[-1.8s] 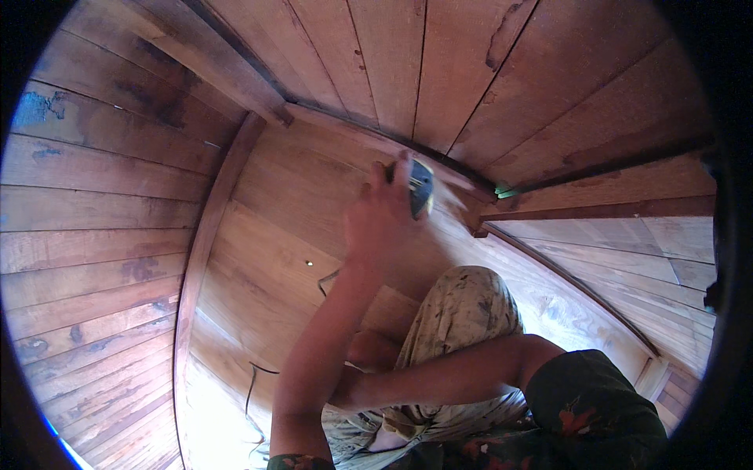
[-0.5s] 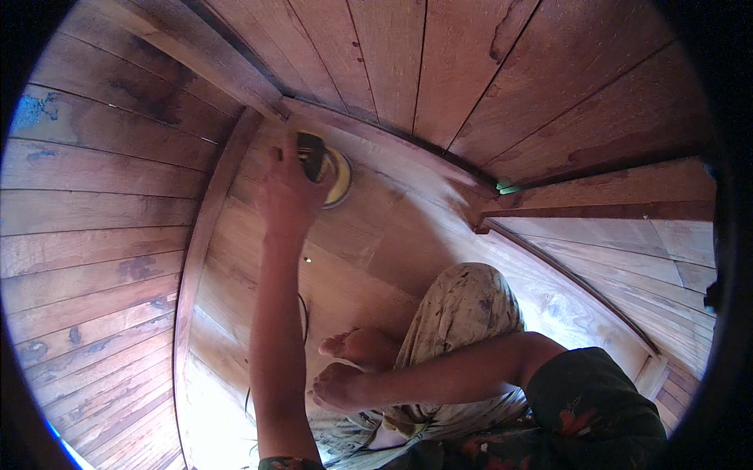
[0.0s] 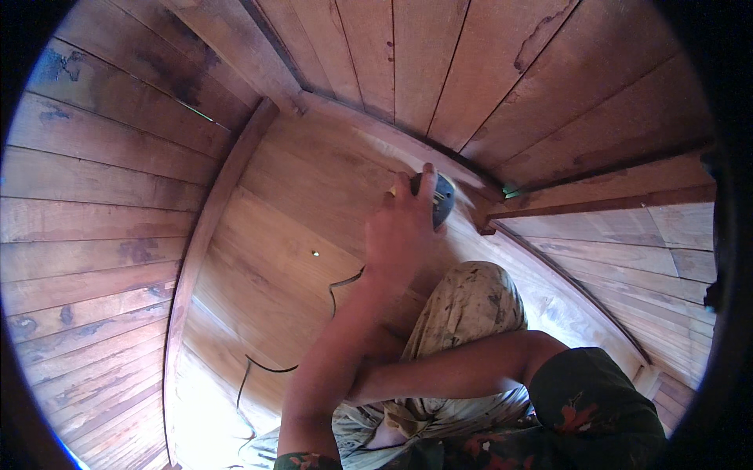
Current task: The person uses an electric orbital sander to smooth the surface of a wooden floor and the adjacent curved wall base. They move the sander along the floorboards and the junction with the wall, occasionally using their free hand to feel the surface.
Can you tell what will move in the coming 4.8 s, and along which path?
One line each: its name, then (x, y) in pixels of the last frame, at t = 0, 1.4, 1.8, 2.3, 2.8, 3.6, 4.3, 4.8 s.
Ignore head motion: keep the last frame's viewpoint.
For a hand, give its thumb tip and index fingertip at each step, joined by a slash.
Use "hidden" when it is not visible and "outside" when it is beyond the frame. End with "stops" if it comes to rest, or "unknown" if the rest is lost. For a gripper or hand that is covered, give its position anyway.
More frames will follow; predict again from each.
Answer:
yellow and black orbital sander: (433, 200) (396, 166) (446, 192) (323, 145) (335, 156) (472, 209) (362, 155) (334, 148)
left hand: (435, 224)/(426, 166) (401, 181)/(377, 128) (445, 214)/(437, 156) (325, 146)/(297, 109) (339, 159)/(309, 120) (468, 234)/(470, 178) (367, 161)/(336, 112) (341, 150)/(309, 111)
right hand: (328, 383)/(318, 384) (315, 361)/(314, 355) (315, 366)/(299, 358) (317, 386)/(326, 392) (317, 405)/(327, 399) (317, 387)/(308, 385) (321, 381)/(321, 385) (324, 408)/(327, 405)

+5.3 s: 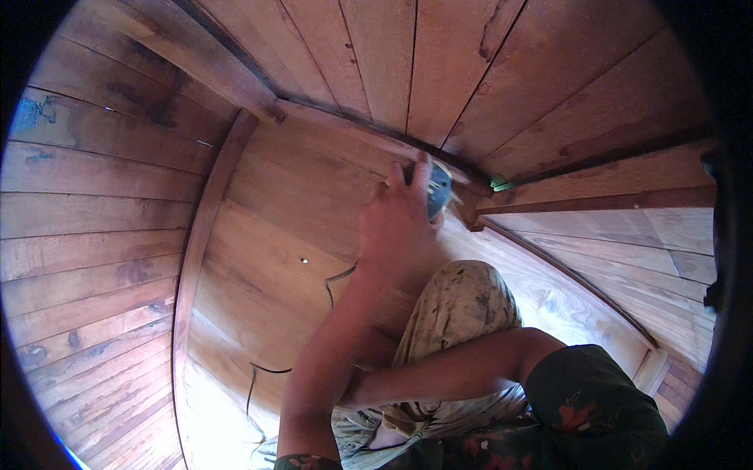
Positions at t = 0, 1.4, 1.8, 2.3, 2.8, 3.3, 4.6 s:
yellow and black orbital sander: (432, 190) (364, 172) (449, 178) hidden hidden hidden (316, 139)
left hand: (436, 214)/(419, 156) (372, 186)/(340, 137) (429, 206)/(420, 169) (334, 134)/(313, 112) (409, 154)/(387, 126) (402, 158)/(378, 125) (327, 138)/(288, 106)
right hand: (314, 371)/(302, 375) (323, 403)/(327, 399) (342, 402)/(332, 389) (357, 382)/(336, 363) (364, 372)/(351, 357) (359, 388)/(352, 375) (327, 360)/(318, 377)

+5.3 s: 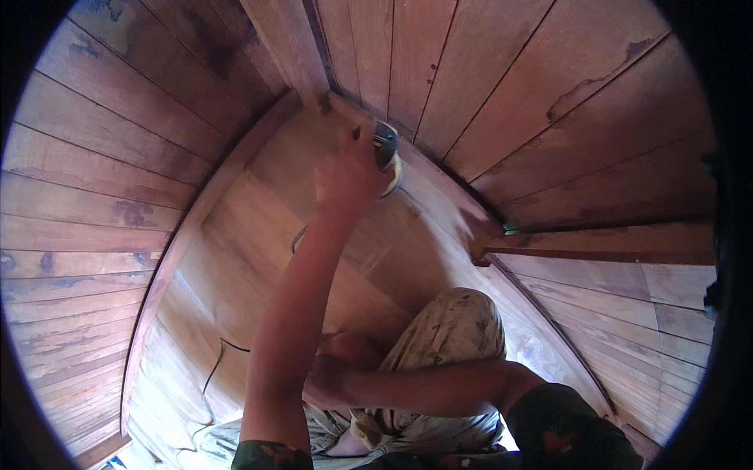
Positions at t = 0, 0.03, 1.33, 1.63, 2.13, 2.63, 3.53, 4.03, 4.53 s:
yellow and black orbital sander: (382, 157) (379, 156) (392, 177) (377, 174) (347, 146) (305, 146) (266, 174) (254, 193) (234, 214)
black power cord: (235, 347) (235, 347) (265, 380) (254, 375) (243, 362) (224, 365) (205, 379) (204, 384) (205, 389)
left hand: (389, 172)/(370, 125) (383, 165)/(363, 120) (346, 316)/(335, 309) (330, 339)/(329, 330) (335, 328)/(334, 325) (332, 343)/(330, 340) (314, 353)/(320, 354) stops
right hand: (298, 391)/(295, 380) (300, 394)/(296, 380) (381, 174)/(397, 113) (354, 150)/(381, 111) (333, 128)/(347, 85) (291, 129)/(299, 86) (249, 159)/(250, 118) (235, 180)/(234, 139) (219, 204)/(213, 164)

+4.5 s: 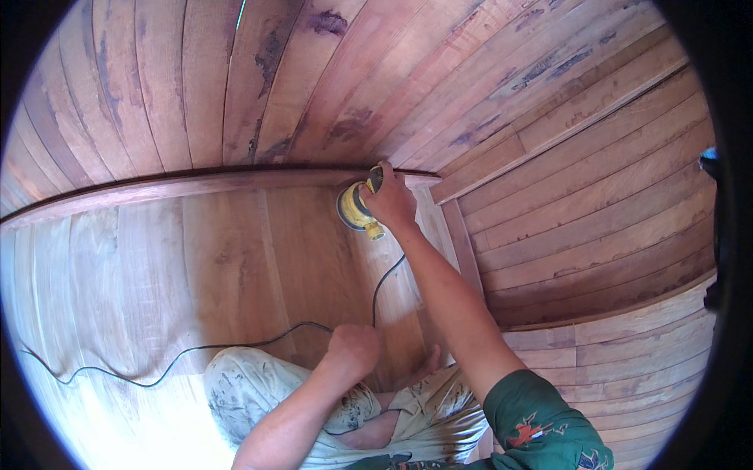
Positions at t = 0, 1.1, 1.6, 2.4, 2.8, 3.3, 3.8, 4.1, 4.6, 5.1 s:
yellow and black orbital sander: (360, 204) (337, 204) (333, 203) (348, 203) (361, 203) (355, 203) (350, 204) (359, 203) (357, 202) (367, 210)
right hand: (363, 188)/(383, 164) (338, 187)/(358, 159) (333, 188)/(352, 159) (350, 186)/(369, 159) (362, 186)/(381, 160) (357, 185)/(376, 160) (351, 185)/(371, 161) (359, 185)/(379, 161) (358, 185)/(377, 161) (370, 194)/(390, 169)

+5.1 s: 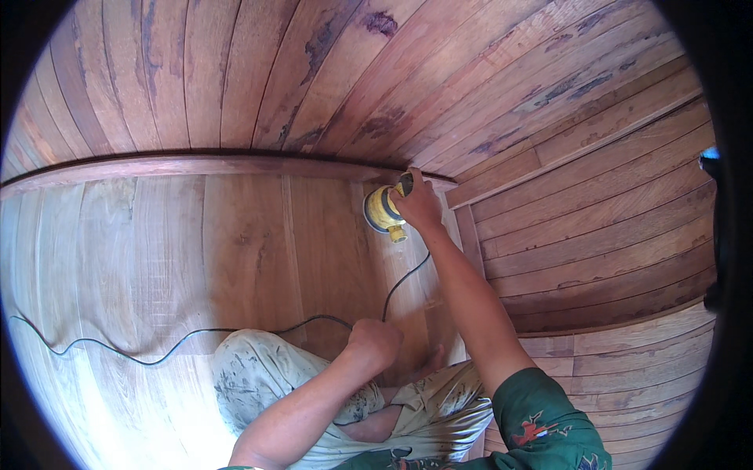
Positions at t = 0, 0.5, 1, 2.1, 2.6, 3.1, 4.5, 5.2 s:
yellow and black orbital sander: (386, 207) (376, 200) (369, 199) (313, 215) (334, 201) (407, 218) (374, 216) (391, 260)
black power cord: (334, 318) (334, 318) (334, 318) (338, 325) (328, 324) (331, 323) (339, 334) (340, 342)
left hand: (384, 346)/(384, 346) (384, 347)/(384, 346) (386, 346)/(386, 345) (383, 354)/(378, 348) (355, 358)/(349, 357) (359, 354)/(351, 352) (379, 361)/(374, 360) (378, 369)/(375, 362)
right hand: (390, 192)/(411, 170) (380, 183)/(400, 162) (371, 184)/(391, 161) (307, 209)/(324, 174) (327, 195)/(342, 163) (404, 207)/(422, 184) (374, 205)/(393, 178) (389, 259)/(407, 226)

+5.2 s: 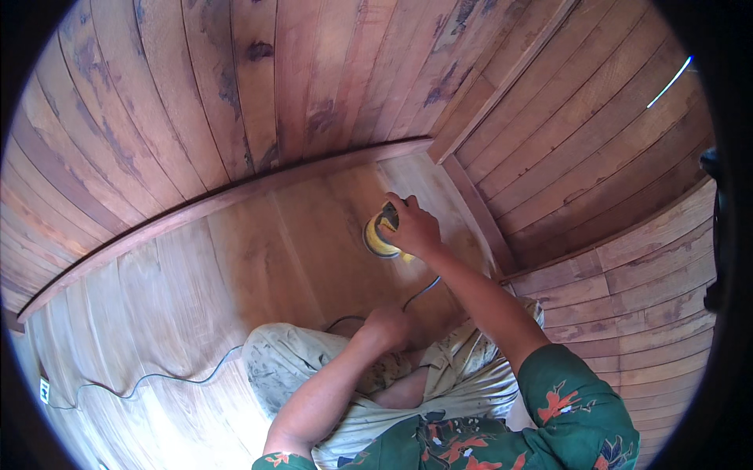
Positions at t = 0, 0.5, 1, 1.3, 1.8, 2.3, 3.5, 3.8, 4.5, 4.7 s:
yellow and black orbital sander: (385, 231) (428, 223) (440, 213) (428, 196) (418, 187) (402, 183) (407, 183) (419, 186) (408, 176) (400, 176)
black power cord: (351, 317) (371, 306) stops
left hand: (403, 337)/(401, 331) (377, 266)/(357, 239) (363, 221)/(343, 195) (374, 237)/(360, 207) (351, 221)/(331, 194) (348, 225)/(333, 197) (357, 231)/(342, 201) (349, 215)/(331, 189) (355, 233)/(338, 207) (370, 243)/(349, 215)
right hand: (383, 231)/(389, 196) (428, 213)/(440, 187) (439, 206)/(451, 182) (426, 186)/(437, 164) (414, 177)/(426, 153) (398, 173)/(409, 148) (405, 171)/(416, 148) (417, 174)/(429, 152) (406, 167)/(418, 142) (396, 166)/(407, 140)

